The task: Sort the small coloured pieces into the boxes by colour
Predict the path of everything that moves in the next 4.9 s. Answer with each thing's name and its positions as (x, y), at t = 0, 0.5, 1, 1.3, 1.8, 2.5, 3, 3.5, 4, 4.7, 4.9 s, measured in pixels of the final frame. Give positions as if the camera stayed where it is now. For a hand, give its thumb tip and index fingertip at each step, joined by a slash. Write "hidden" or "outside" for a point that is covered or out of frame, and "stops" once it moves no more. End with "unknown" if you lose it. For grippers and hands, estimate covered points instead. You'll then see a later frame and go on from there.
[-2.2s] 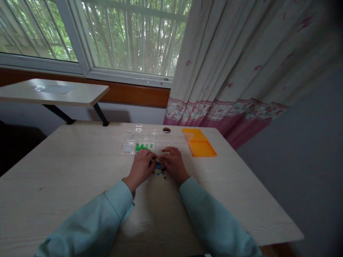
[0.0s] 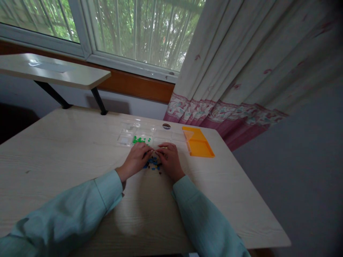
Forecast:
left hand: (152, 151)/(153, 153) (152, 145)/(152, 146) (155, 144)/(154, 144) (154, 144)/(154, 144) (152, 142)/(156, 139) (152, 143)/(156, 141) (154, 148)/(160, 147) (161, 158)/(163, 154) (162, 160)/(163, 158) stops
right hand: (158, 152)/(156, 151) (171, 144)/(168, 144) (165, 147)/(164, 146) (163, 150)/(161, 148) (158, 154)/(156, 151) (164, 148)/(163, 147) (171, 142)/(170, 144) stops

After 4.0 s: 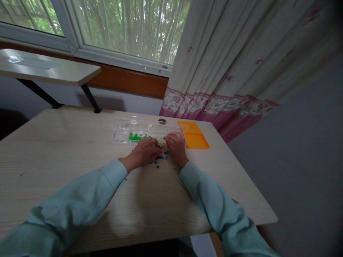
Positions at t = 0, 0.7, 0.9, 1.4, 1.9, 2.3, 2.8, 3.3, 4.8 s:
left hand: (159, 154)/(160, 153) (158, 154)/(159, 153) (159, 152)/(158, 151) (155, 141)/(153, 143) (156, 142)/(152, 145) (156, 141)/(153, 146) (152, 140)/(153, 141) (154, 143)/(155, 143) (151, 149)/(157, 148)
right hand: (167, 137)/(165, 139) (166, 138)/(165, 139) (166, 138)/(165, 139) (158, 147)/(155, 140) (158, 147)/(156, 144) (157, 147)/(156, 146) (166, 138)/(164, 139) (166, 141)/(167, 146) (162, 148)/(161, 148)

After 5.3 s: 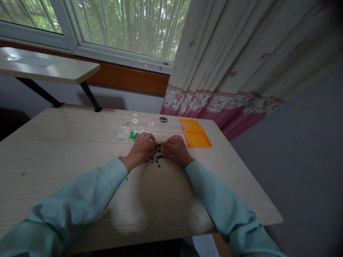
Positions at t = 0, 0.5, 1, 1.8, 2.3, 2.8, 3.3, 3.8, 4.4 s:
right hand: (164, 147)/(162, 147) (164, 147)/(162, 146) (164, 146)/(162, 146) (159, 148)/(157, 146) (158, 148)/(158, 148) (162, 144)/(160, 143) (168, 137)/(166, 138) stops

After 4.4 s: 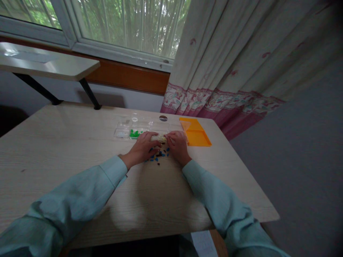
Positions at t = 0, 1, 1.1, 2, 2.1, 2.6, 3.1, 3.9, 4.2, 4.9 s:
left hand: (157, 150)/(160, 147) (155, 140)/(155, 141) (155, 139)/(154, 141) (156, 141)/(156, 144) (156, 141)/(156, 145) (156, 141)/(157, 142) (154, 143)/(157, 140) (156, 148)/(160, 144) (157, 149)/(158, 144) (157, 149)/(157, 148)
right hand: (166, 136)/(165, 137) (162, 143)/(159, 140) (160, 145)/(157, 141) (159, 146)/(158, 145) (159, 146)/(157, 146) (162, 141)/(161, 142) (167, 135)/(167, 137) (165, 142)/(164, 146) (164, 143)/(161, 146) (165, 140)/(161, 142)

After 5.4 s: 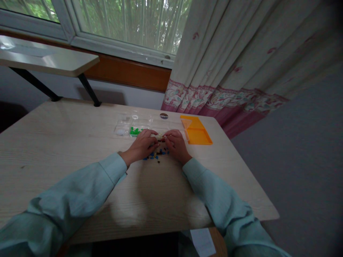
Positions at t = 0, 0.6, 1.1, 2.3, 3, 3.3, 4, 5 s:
left hand: (158, 145)/(157, 145) (156, 152)/(158, 148) (156, 147)/(155, 144) (155, 138)/(154, 138) (155, 140)/(160, 135) (155, 139)/(160, 134) (152, 135)/(156, 131) (132, 140)/(137, 135)
right hand: (165, 138)/(162, 141) (165, 138)/(162, 142) (166, 138)/(162, 141) (159, 144)/(157, 137) (159, 143)/(159, 142) (161, 141)/(161, 141) (171, 132)/(171, 134) (170, 145)/(165, 141)

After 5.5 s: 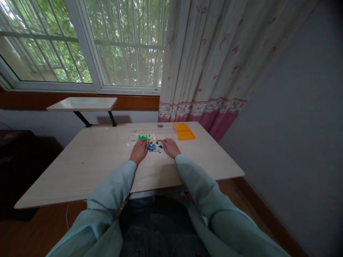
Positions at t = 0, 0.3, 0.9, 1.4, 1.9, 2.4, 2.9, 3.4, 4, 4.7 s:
left hand: (148, 146)/(149, 143) (149, 147)/(150, 143) (152, 149)/(152, 143) (152, 149)/(154, 145) (140, 139)/(142, 138) (134, 138)/(137, 134) (139, 138)/(144, 139) (143, 138)/(146, 141) (143, 136)/(147, 138) (148, 152)/(150, 149)
right hand: (164, 146)/(161, 142) (161, 146)/(160, 142) (156, 147)/(157, 143) (160, 145)/(158, 141) (166, 139)/(164, 140) (175, 135)/(173, 135) (173, 136)/(170, 136) (169, 137)/(165, 139) (165, 135)/(161, 137) (158, 149)/(154, 149)

